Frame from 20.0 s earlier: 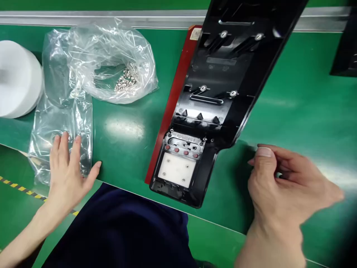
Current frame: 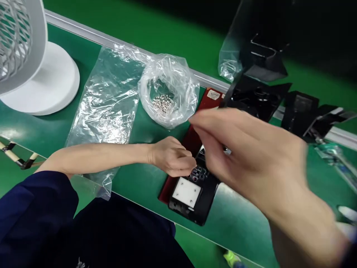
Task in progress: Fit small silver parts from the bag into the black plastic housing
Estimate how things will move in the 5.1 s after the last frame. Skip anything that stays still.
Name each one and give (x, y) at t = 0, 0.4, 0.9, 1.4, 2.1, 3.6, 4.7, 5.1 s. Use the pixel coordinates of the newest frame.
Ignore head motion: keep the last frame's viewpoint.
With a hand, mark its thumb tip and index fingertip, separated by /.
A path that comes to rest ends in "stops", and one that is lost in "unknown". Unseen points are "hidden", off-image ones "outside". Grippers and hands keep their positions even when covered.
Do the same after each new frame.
small silver part: hidden hidden hidden (238, 249) (215, 183) hidden hidden hidden
left hand: (195, 167)/(186, 165) (188, 159)/(178, 160) (189, 156)/(177, 162) (193, 159)/(176, 165) (190, 156)/(178, 164) stops
right hand: (192, 112)/(182, 116) (165, 107)/(162, 107) (236, 165)/(237, 159) (239, 249)/(240, 242) (221, 183)/(219, 183) (206, 188)/(203, 187) (213, 187)/(210, 187) (212, 176)/(209, 176)

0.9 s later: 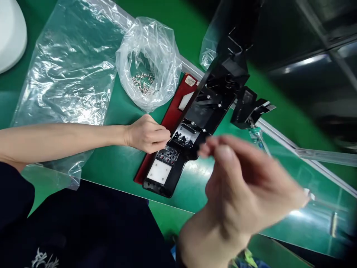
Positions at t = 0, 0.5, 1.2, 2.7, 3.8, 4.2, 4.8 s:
small silver part: hidden (198, 207) (185, 157) hidden hidden hidden hidden
right hand: (208, 138)/(213, 131) (198, 206)/(200, 201) (189, 157)/(187, 157) (177, 162)/(174, 162) (182, 161)/(180, 161) (182, 152)/(180, 152) (182, 152)/(178, 151)

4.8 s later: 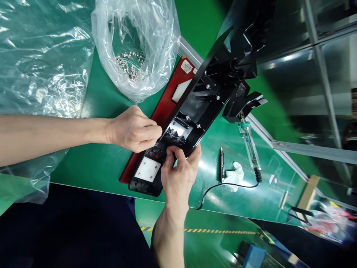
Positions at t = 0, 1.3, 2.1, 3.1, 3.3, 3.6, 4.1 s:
small silver part: hidden hidden hidden hidden hidden (231, 155) (186, 162)
left hand: (155, 130)/(143, 138) (155, 129)/(142, 137) (154, 129)/(141, 137) (157, 135)/(157, 140) (158, 134)/(155, 139) (155, 132)/(145, 140) (156, 130)/(143, 138)
right hand: (172, 148)/(168, 147) (175, 149)/(171, 146) (182, 156)/(178, 152) (131, 75)/(123, 74) (148, 60)/(133, 51) (237, 157)/(244, 151) (187, 165)/(195, 167)

